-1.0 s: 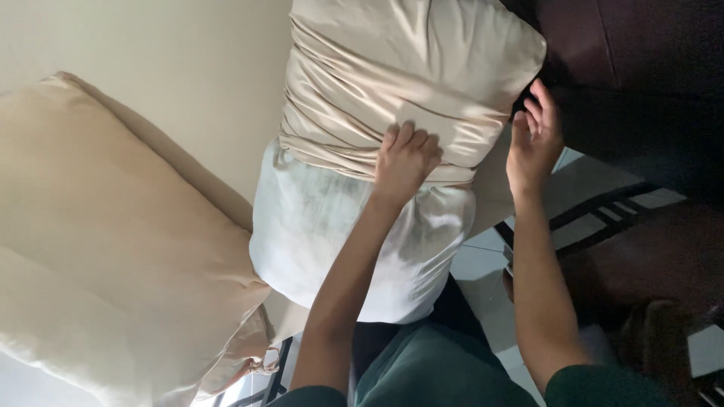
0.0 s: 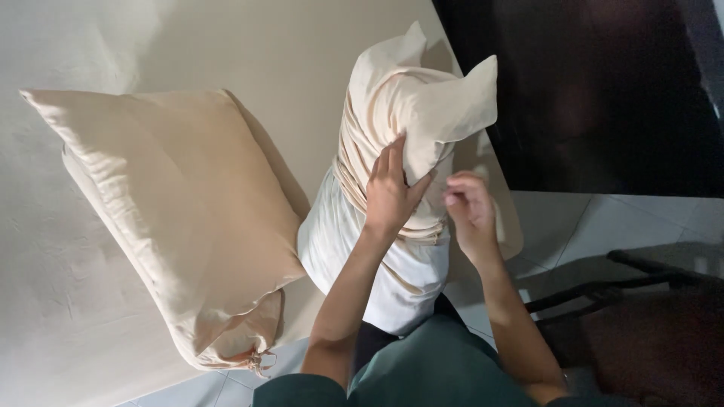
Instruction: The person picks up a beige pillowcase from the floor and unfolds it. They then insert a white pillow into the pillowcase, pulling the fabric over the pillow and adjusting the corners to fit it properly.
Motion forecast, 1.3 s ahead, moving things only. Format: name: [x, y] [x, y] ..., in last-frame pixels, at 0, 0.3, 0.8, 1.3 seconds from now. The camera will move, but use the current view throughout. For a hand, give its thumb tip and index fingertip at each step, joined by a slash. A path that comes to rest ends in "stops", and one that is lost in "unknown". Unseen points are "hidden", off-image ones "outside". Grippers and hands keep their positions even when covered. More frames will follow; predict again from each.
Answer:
beige pillowcase: [402, 130] [404, 139] [407, 148] [451, 140]
white pillow: [368, 249] [364, 260] [368, 267] [378, 230]
left hand: [434, 174]/[405, 134] [432, 195]/[399, 156] [427, 215]/[404, 208] [416, 234]/[406, 237]
right hand: [442, 189]/[449, 181] [441, 167]/[444, 162] [441, 206]/[439, 210] [513, 181]/[512, 182]

